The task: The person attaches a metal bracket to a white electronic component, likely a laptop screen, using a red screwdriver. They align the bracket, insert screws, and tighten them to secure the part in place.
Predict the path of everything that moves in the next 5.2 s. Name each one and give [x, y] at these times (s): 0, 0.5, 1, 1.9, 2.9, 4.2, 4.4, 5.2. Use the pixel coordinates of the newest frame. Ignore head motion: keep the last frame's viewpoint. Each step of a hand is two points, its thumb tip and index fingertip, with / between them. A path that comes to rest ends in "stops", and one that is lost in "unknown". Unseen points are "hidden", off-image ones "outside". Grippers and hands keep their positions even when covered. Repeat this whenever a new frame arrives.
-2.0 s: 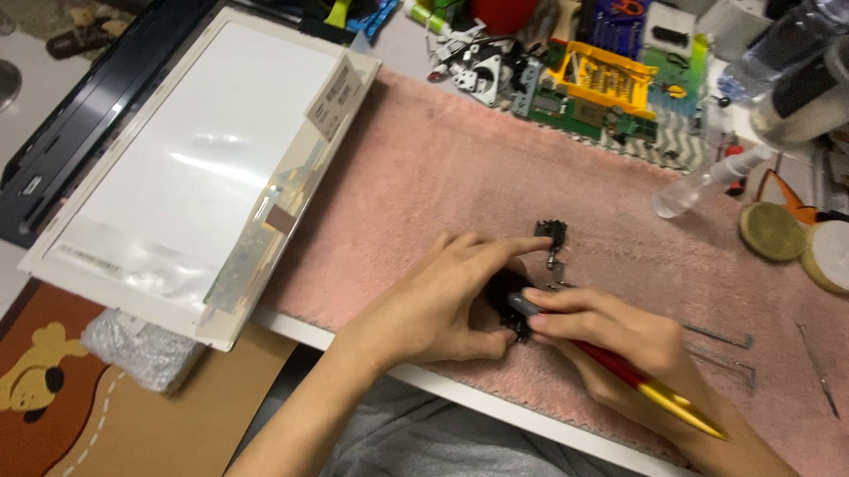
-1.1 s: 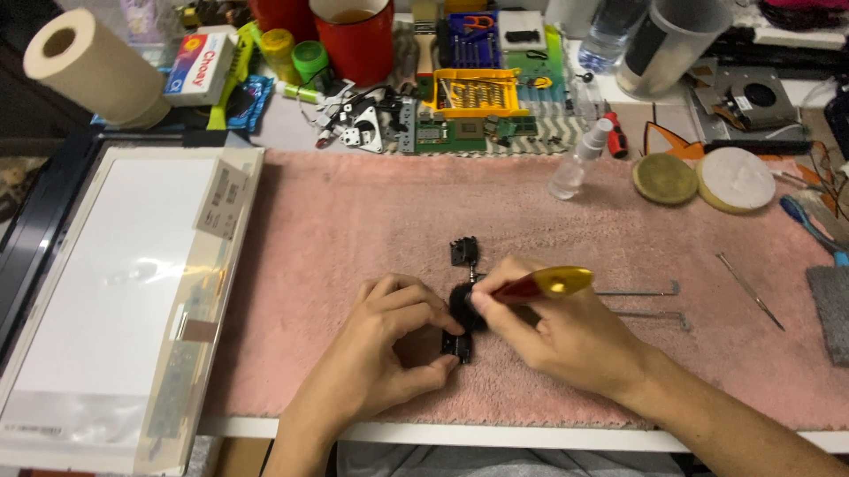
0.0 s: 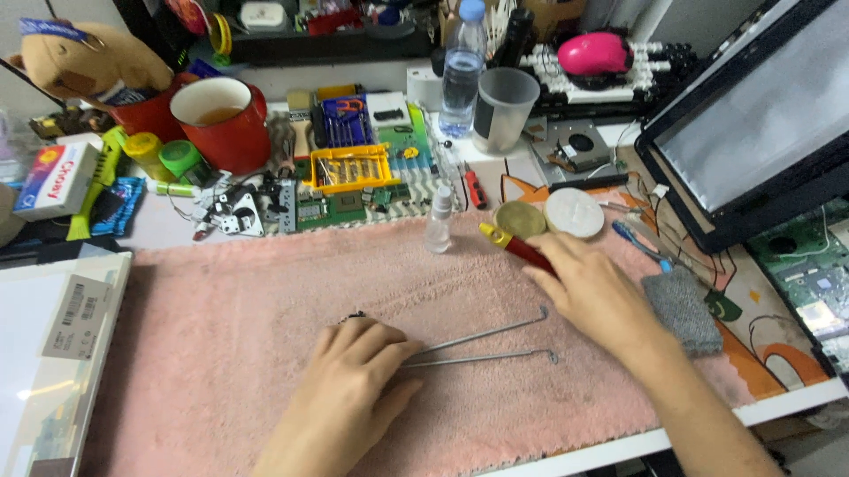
metal hinge bracket: [451, 343] [468, 345] [404, 270] [394, 297] [607, 264] hidden hidden [574, 268]
metal hinge bracket: [458, 360] [463, 350] [394, 272] [395, 295] [604, 267] hidden hidden [574, 270]
white laptop LCD panel: [33, 378] [33, 378] [33, 378] [33, 378] [33, 378] outside outside [290, 426]
left hand: [421, 383]/[423, 348] [429, 357]/[416, 361] [395, 312]/[410, 309] [413, 321]/[429, 310] [413, 399]/[424, 378] outside outside [146, 368]/[184, 314]
right hand: [525, 274]/[522, 247] [549, 282]/[543, 252] [542, 301]/[529, 278] [470, 372]/[431, 365] [666, 278]/[651, 289] outside [11, 473]/[30, 467] [456, 474]/[434, 416]

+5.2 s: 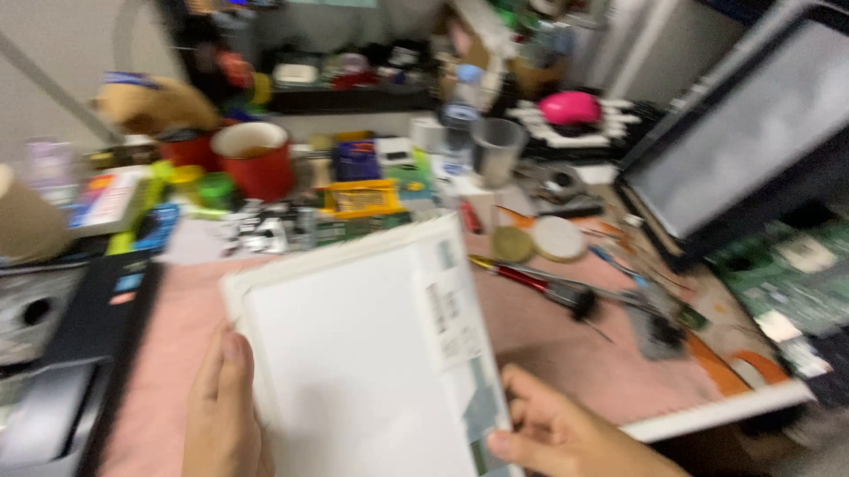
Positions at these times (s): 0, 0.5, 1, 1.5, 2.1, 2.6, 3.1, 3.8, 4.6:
metal hinge bracket: [584, 286] [584, 286] [597, 279] [588, 248] [454, 304] stops
metal hinge bracket: [584, 289] [584, 289] [597, 283] [590, 275] [590, 275] [580, 278] [584, 251] [438, 283] [435, 309]
white laptop LCD panel: [365, 371] [415, 376] [429, 373] [432, 367] [436, 357] [427, 370] [436, 359] [433, 359] [435, 366]
left hand: [236, 338]/[258, 302] [313, 347]/[320, 340] [308, 347]/[335, 349] unknown
right hand: [489, 445]/[466, 400] [586, 424]/[558, 414] [649, 289]/[648, 292] [663, 244]/[657, 262] [508, 295]/[502, 300] [636, 300]/[632, 303] [655, 296]/[645, 283] [513, 264]/[502, 264] [533, 284]/[515, 283]

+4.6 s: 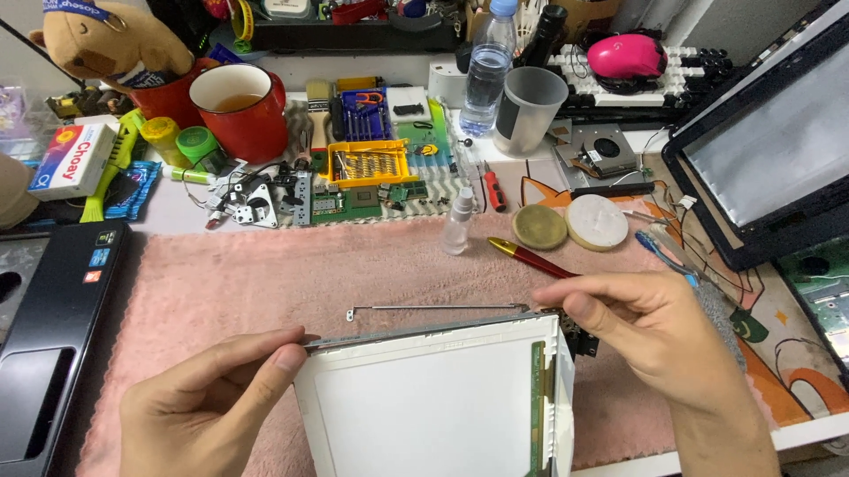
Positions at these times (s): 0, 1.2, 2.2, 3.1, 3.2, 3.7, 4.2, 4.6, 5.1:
metal hinge bracket: [454, 307] [454, 307] [435, 275] [422, 330] [422, 330] [441, 326] [412, 338] [400, 333] [402, 327]
metal hinge bracket: [438, 330] [452, 264] stops
white laptop LCD panel: [435, 411] [415, 399] [419, 427] [421, 437] [422, 435] [442, 421] [407, 438] [411, 435] [396, 401]
left hand: [298, 356]/[295, 330] [290, 399]/[279, 339] [253, 356]/[260, 287] [272, 361]/[286, 341] [265, 359]/[282, 340] [264, 373]/[283, 359] [481, 422]/[418, 322] [490, 364]/[455, 312] [488, 353]/[446, 314]
right hand: [564, 303]/[539, 296] [523, 263]/[515, 250] [550, 289]/[540, 278] [549, 311]/[530, 300] [551, 310]/[533, 297] [580, 293]/[563, 280] [527, 323]/[516, 307] [521, 348]/[505, 298] [522, 301]/[503, 294]

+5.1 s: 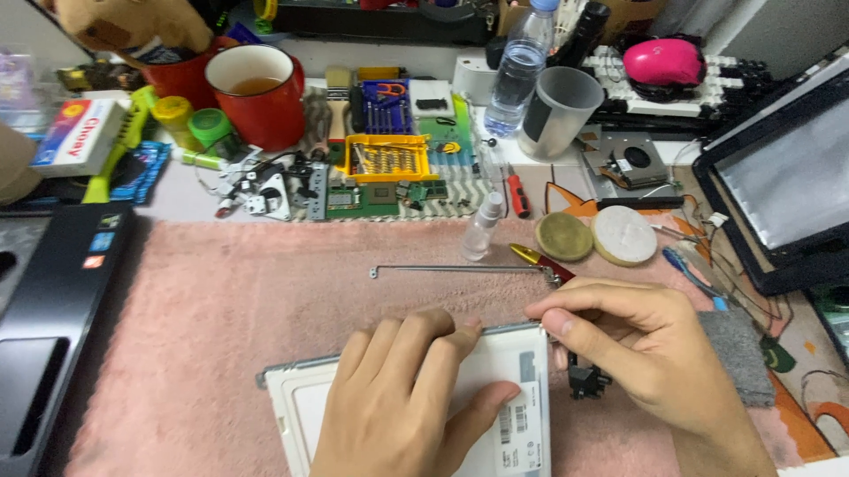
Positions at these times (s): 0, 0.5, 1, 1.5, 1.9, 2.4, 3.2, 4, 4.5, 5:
metal hinge bracket: [424, 346] [422, 363] [406, 350] [397, 349] [392, 350] [389, 354] [389, 353] [448, 357] [442, 354] [404, 360]
white laptop LCD panel: [418, 431] [421, 393] [403, 387] [386, 411] [390, 420] [386, 429] [387, 436] [461, 404] [457, 400] [399, 418]
tiny screw: hidden hidden hidden hidden hidden hidden [451, 178] [514, 311] [545, 288] [507, 336]
tiny screw: hidden hidden hidden hidden hidden hidden [453, 179] [515, 313] stops
left hand: [517, 381]/[472, 334] [515, 390]/[478, 342] [490, 377]/[475, 341] [479, 385]/[472, 344] [472, 387]/[467, 349] [470, 390]/[464, 350] [473, 394]/[461, 359] [499, 391]/[452, 346] [478, 400]/[432, 349] [448, 356]/[448, 343]
right hand: [552, 323]/[530, 313] [564, 217]/[555, 220] [445, 200]/[445, 196] [441, 206]/[444, 200] [437, 203]/[438, 199] [439, 206]/[441, 202] [454, 178]/[456, 176] [533, 311]/[519, 306] [563, 293]/[549, 285] [516, 340]/[504, 341]

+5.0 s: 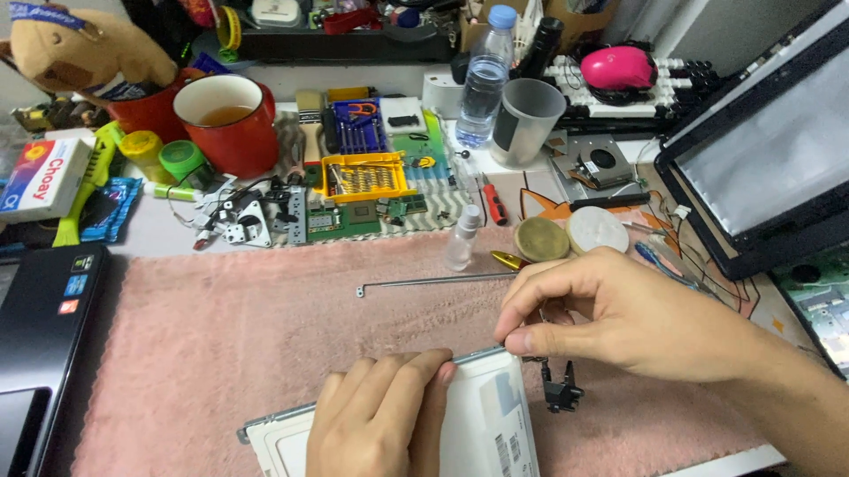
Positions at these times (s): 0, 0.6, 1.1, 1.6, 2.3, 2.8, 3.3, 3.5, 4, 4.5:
metal hinge bracket: [405, 378] [369, 387] [381, 379] [386, 373] [378, 379] [383, 381] [530, 450] [518, 442] [483, 417] [394, 413]
white laptop LCD panel: [405, 437] [375, 446] [393, 439] [392, 426] [383, 444] [390, 449] [517, 465] [512, 458] [495, 439] [390, 473]
red screwdriver: [492, 201] [492, 201] [492, 201] [493, 198] [627, 139] [496, 248] [534, 233] [513, 296] [491, 291] [471, 287]
tiny screw: [501, 343] [483, 343] hidden hidden hidden hidden [440, 284] [440, 284] [438, 287] hidden
left hand: [447, 369]/[446, 356] [423, 365]/[428, 353] [424, 360]/[430, 348] [423, 356]/[429, 348] [424, 362]/[427, 352] [426, 363]/[430, 351] [471, 461]/[457, 470] [475, 442]/[464, 449] [466, 425]/[458, 424] [443, 387]/[445, 388]
right hand: [511, 347]/[499, 349] [479, 349]/[480, 363] [505, 323]/[471, 304] [485, 201]/[499, 183] [621, 142]/[622, 103] [493, 237]/[454, 179] [518, 244]/[489, 238] [475, 304]/[475, 302] [461, 304]/[443, 287] [452, 295]/[456, 288]

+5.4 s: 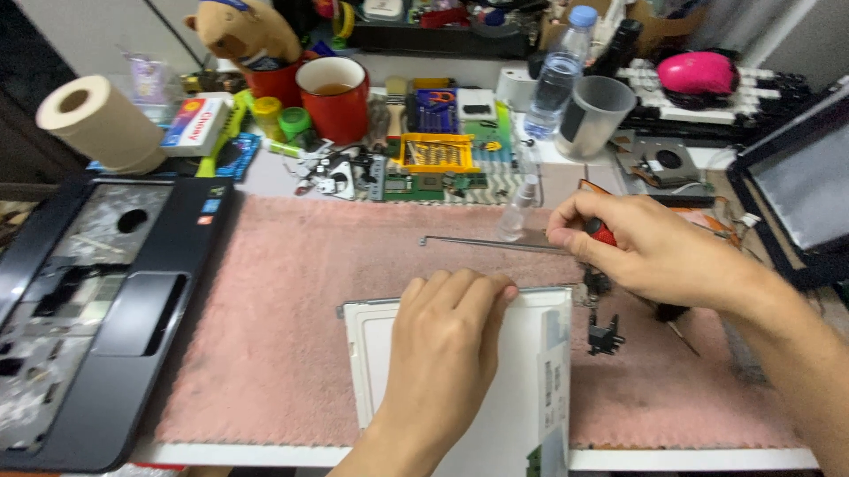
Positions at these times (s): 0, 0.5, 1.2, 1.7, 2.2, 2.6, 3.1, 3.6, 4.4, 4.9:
white laptop LCD panel: [462, 397] [467, 379] [469, 377] [467, 376] [464, 378] [462, 384] [470, 384] [475, 381] [469, 384] [467, 381]
red screwdriver: [600, 233] [596, 251] [595, 251] [604, 249] [605, 242] [606, 236] [573, 182] [555, 202] [569, 202] [565, 200]
left hand: [511, 290]/[505, 290] [509, 280]/[508, 289] [510, 279]/[506, 285] stops
right hand: [556, 243]/[551, 243] [554, 271]/[564, 283] [551, 275]/[566, 288] [553, 273]/[559, 287] [550, 270]/[553, 285] [555, 265]/[555, 277] [560, 174]/[541, 132] [543, 192]/[525, 151] [573, 189]/[546, 141] [546, 214]/[563, 150]

